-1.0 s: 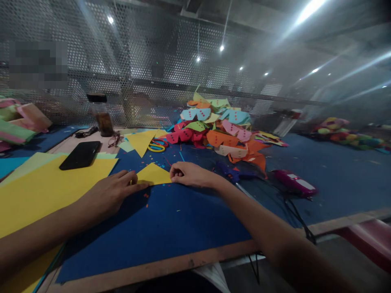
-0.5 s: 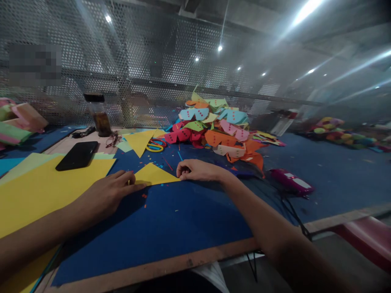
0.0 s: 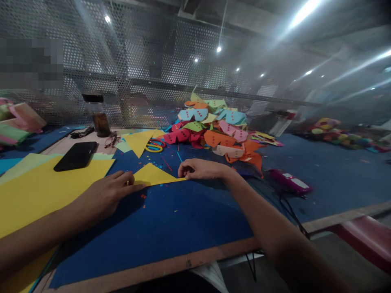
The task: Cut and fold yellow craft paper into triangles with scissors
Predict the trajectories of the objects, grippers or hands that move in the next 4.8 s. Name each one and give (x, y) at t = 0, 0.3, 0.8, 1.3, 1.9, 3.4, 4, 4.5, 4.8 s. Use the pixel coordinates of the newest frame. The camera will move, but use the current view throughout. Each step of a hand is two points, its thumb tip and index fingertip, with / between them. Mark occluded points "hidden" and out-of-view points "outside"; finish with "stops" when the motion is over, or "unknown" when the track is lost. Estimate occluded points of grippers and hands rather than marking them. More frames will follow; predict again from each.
yellow paper triangle with a folded edge: (152, 175) (151, 175) (145, 175) (151, 176) (151, 176) (147, 177) (137, 172) (143, 156) (150, 163)
left hand: (118, 189)/(148, 185) (120, 188)/(149, 184) (123, 188)/(147, 187) (121, 189)/(149, 185) (113, 190)/(139, 188) (99, 194)/(111, 193) (139, 186)/(142, 183) (142, 166)/(139, 170) (145, 165)/(136, 171)
right hand: (189, 178)/(181, 179) (168, 176)/(167, 177) (152, 182)/(150, 183) (173, 180)/(167, 181) (182, 179)/(176, 180) (163, 183)/(165, 182) (154, 180)/(156, 181) (154, 165)/(155, 167) (165, 147)/(166, 147)

